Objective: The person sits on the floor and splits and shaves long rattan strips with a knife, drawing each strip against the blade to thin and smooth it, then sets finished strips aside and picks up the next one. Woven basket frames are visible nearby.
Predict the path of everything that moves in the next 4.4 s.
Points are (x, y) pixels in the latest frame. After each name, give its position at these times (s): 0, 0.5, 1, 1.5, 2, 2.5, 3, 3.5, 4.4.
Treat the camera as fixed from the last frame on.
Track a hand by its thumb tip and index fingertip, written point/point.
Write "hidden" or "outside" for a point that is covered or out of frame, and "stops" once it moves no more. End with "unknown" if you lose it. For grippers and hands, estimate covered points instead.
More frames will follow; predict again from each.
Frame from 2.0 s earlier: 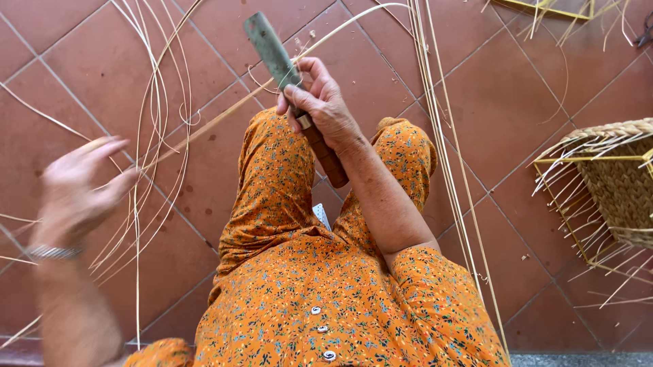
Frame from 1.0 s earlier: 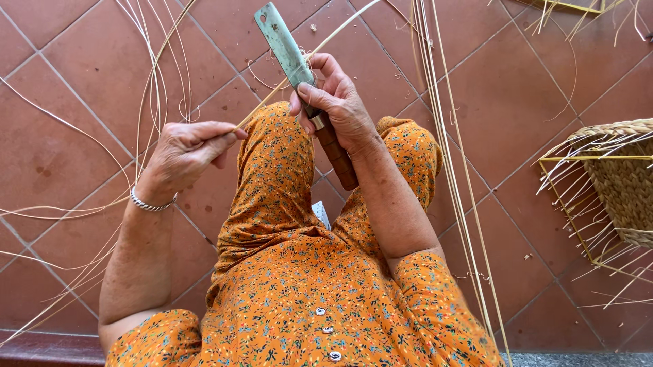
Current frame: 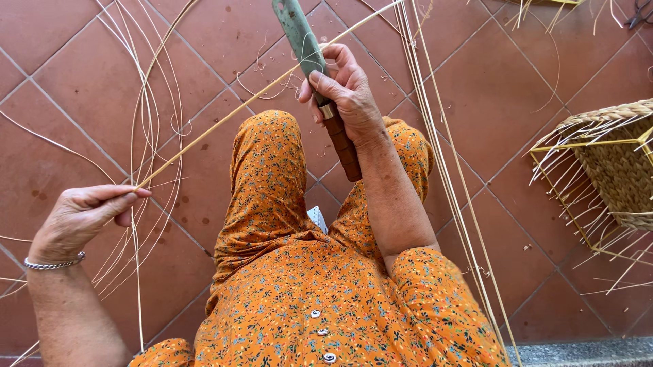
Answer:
knife with wooden handle: (319, 90) (344, 82) (299, 108) (330, 92) (350, 85) (328, 98) (358, 89) (379, 82) (351, 104)
long rattan strip: (204, 134) (190, 140) (268, 103) (263, 112) (223, 125) (280, 108) (274, 112) (240, 122) (285, 93)
left hand: (128, 201)/(141, 192) (102, 207)/(109, 201) (264, 116)/(264, 103) (241, 133)/(249, 130) (184, 154)/(193, 148) (268, 133)/(274, 116) (253, 131)/(261, 132) (214, 142)/(223, 139) (277, 107)/(288, 109)
right hand: (315, 72)/(320, 54) (337, 62)/(344, 44) (294, 95)/(296, 75) (325, 78)/(331, 59) (347, 69)/(354, 49) (325, 86)/(330, 66) (354, 75)/(364, 57) (376, 66)/(385, 51) (348, 77)/(340, 41)

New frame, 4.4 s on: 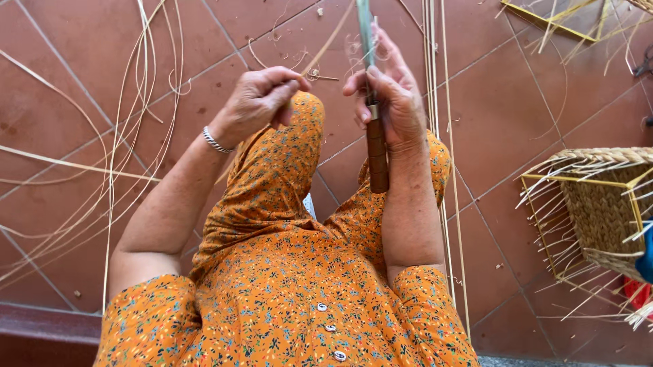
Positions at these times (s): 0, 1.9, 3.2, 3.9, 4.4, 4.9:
knife with wooden handle: (371, 97) (393, 75) (394, 183) (384, 181) (389, 182) (385, 172)
long rattan strip: (306, 71) (102, 215) stops
bunch of thin rattan strips: hidden (130, 156) (130, 156) (184, 159) (206, 144) (206, 144)
left hand: (293, 85)/(304, 90) (120, 170)/(123, 164) unknown
right hand: (376, 69)/(374, 28) (385, 49)/(389, 31) (359, 142)/(368, 127) (365, 144)/(367, 133) (375, 160)/(380, 140) (375, 160)/(382, 143)

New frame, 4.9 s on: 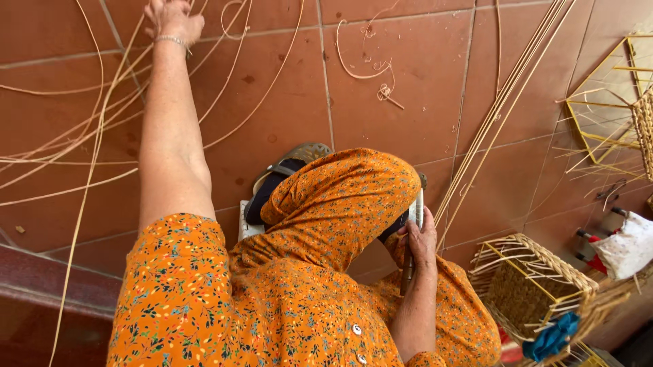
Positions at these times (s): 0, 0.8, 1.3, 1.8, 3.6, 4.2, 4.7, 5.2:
knife with wooden handle: (412, 236) (407, 238) (405, 240) (426, 227) (456, 226) (442, 236) (442, 214) (486, 185)
long rattan strip: hidden hidden hidden hidden hidden hidden outside (433, 98)
bunch of thin rattan strips: (225, 90) (226, 59) (239, 59) (272, 86) (260, 62) stops
left hand: (207, 20)/(194, 7) (225, 76)/(215, 22) (270, 103)/(228, 33) (271, 89)/(275, 78) unknown
right hand: (409, 222)/(420, 204) (405, 223)/(417, 206) (404, 220)/(415, 201) (425, 205)/(438, 192) (438, 212)/(454, 203) (434, 215)/(443, 209) (437, 191)/(441, 185) (466, 177)/(481, 159)

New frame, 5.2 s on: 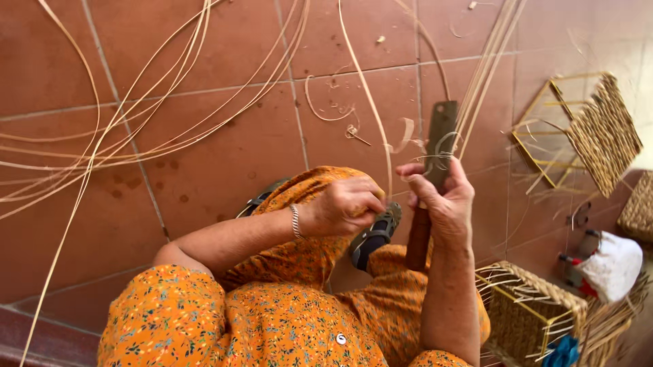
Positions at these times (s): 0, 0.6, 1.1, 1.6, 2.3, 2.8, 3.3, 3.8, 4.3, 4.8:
knife with wooden handle: (432, 183) (430, 270) (473, 298) (531, 299) (457, 234) (484, 238) (482, 248) (505, 259) (476, 256) (495, 260)
long rattan strip: (375, 114) (391, 193) (402, 241) (523, 258) (445, 208) (438, 212) (464, 219) (486, 224) (453, 232) (448, 231)
left hand: (372, 208)/(375, 207) (376, 102)/(392, 115) (493, 202)/(496, 209) (498, 246)/(492, 243) (424, 205)/(426, 203) (361, 202)/(360, 201) (409, 219)/(423, 207) (430, 217)/(428, 216) (414, 228)/(408, 232) (367, 220)/(362, 224)
right hand: (414, 178)/(425, 162) (410, 269)/(426, 249) (488, 292)/(483, 270) (545, 308)/(564, 260) (461, 233)/(468, 205) (493, 237)/(504, 214) (493, 242)/(507, 225) (512, 253)/(524, 233) (480, 252)/(487, 234) (500, 256)/(513, 241)

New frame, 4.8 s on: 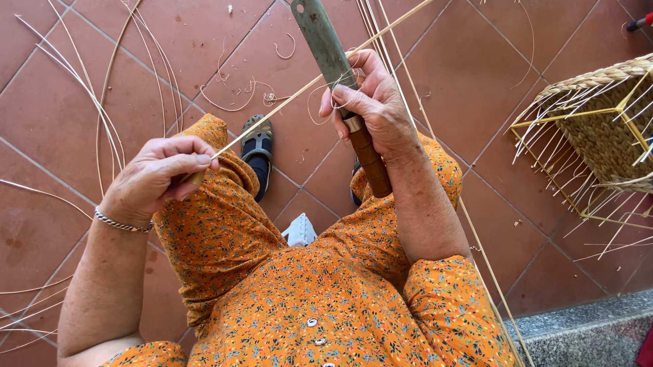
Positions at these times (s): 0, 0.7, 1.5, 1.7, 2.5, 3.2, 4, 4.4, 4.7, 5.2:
knife with wooden handle: (343, 97) (346, 103) (313, 119) (317, 116) (354, 107) (356, 109) (363, 111) (404, 101) (370, 110) (347, 101)
long rattan strip: (276, 109) (293, 101) (283, 105) (280, 109) (259, 128) (243, 137) (267, 127) (233, 126) (224, 92) (287, 85)
left hand: (204, 157)/(211, 163) (268, 107)/(276, 110) (277, 117)/(278, 117) (265, 124)/(268, 124) (185, 177)/(193, 171) (158, 190)/(157, 162) (221, 152)/(222, 150) (181, 159)/(181, 157) (203, 112)/(204, 110) (262, 106)/(260, 93)
right hand: (336, 89)/(343, 64) (337, 90)/(347, 66) (307, 112)/(310, 89) (310, 110)/(314, 86) (348, 95)/(355, 70) (348, 99)/(357, 78) (359, 101)/(366, 80) (405, 76)/(413, 52) (372, 96)/(371, 60) (345, 84)/(345, 54)

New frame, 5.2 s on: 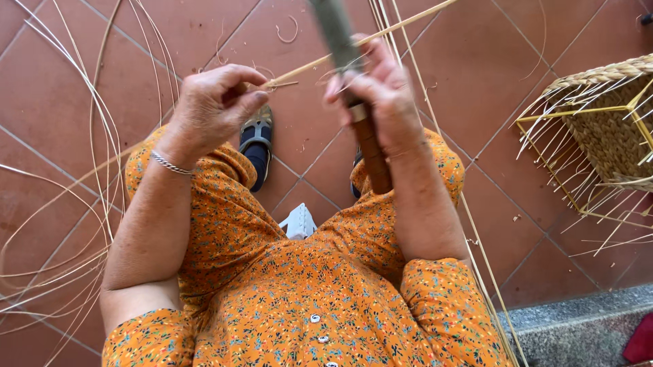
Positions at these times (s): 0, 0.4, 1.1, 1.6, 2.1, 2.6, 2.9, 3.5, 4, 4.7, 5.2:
knife with wooden handle: (353, 94) (373, 86) (314, 105) (348, 94) (318, 104) (356, 97) (388, 95) (481, 107) (327, 110) (360, 104) (314, 107)
long rattan strip: (291, 74) (292, 61) (287, 87) (284, 81) (286, 85) (272, 82) (257, 86) (168, 58) (280, 77) (288, 86) (284, 91)
left hand: (263, 96)/(261, 82) (251, 84)/(249, 78) (278, 96)/(278, 90) (243, 95)/(244, 94) (275, 94)/(273, 86) (237, 97)/(238, 94) (206, 102)/(204, 102) (153, 75)/(154, 78) (270, 81)/(271, 77) (264, 97)/(266, 94) (275, 99)/(277, 95)
right hand: (352, 76)/(353, 44) (371, 58)/(370, 24) (311, 98)/(311, 73) (347, 82)/(351, 59) (316, 96)/(317, 75) (353, 77)/(357, 58) (387, 70)/(395, 52) (506, 65)/(511, 52) (329, 103)/(318, 69) (359, 75)/(357, 52) (312, 96)/(310, 79)

